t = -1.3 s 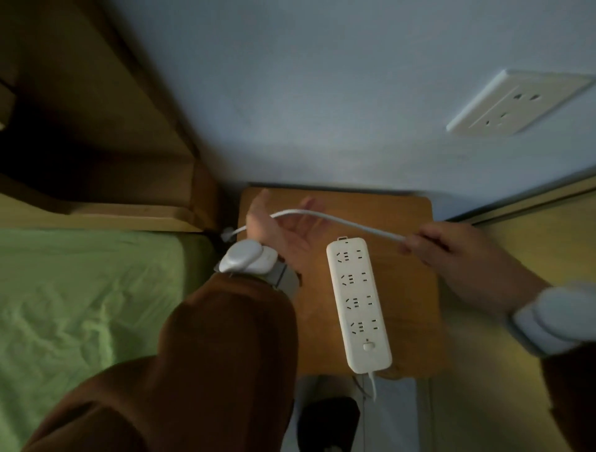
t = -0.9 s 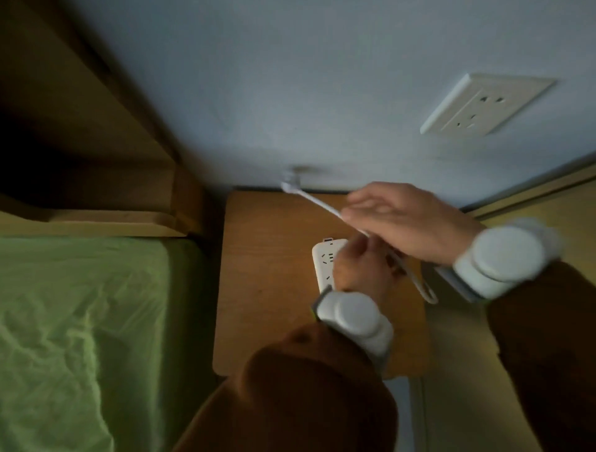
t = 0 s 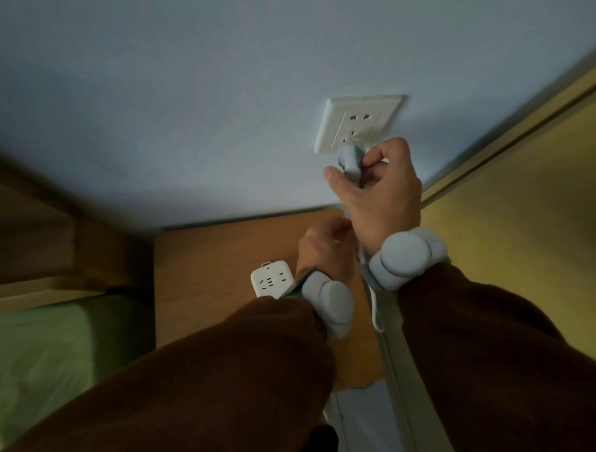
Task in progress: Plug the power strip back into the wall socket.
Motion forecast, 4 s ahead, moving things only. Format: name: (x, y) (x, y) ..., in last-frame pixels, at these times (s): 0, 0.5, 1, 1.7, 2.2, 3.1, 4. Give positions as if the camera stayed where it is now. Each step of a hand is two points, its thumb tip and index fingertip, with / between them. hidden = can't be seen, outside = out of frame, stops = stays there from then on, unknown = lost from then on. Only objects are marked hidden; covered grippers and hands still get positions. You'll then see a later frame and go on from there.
white power strip plug and cord: (350, 160) (355, 157) (351, 150) (352, 149) (354, 144) stops
left hand: (349, 232)/(357, 235) (332, 210)/(338, 210) (336, 201)/(340, 201) (338, 197)/(344, 196) (337, 196)/(343, 193) (295, 287)/(283, 299) (292, 367)/(278, 363)
right hand: (330, 166)/(366, 163) (344, 158)/(369, 165) (344, 155)/(364, 161) (345, 148)/(361, 155) (344, 143)/(362, 147) (322, 321)/(339, 314) (302, 372)/(320, 357)

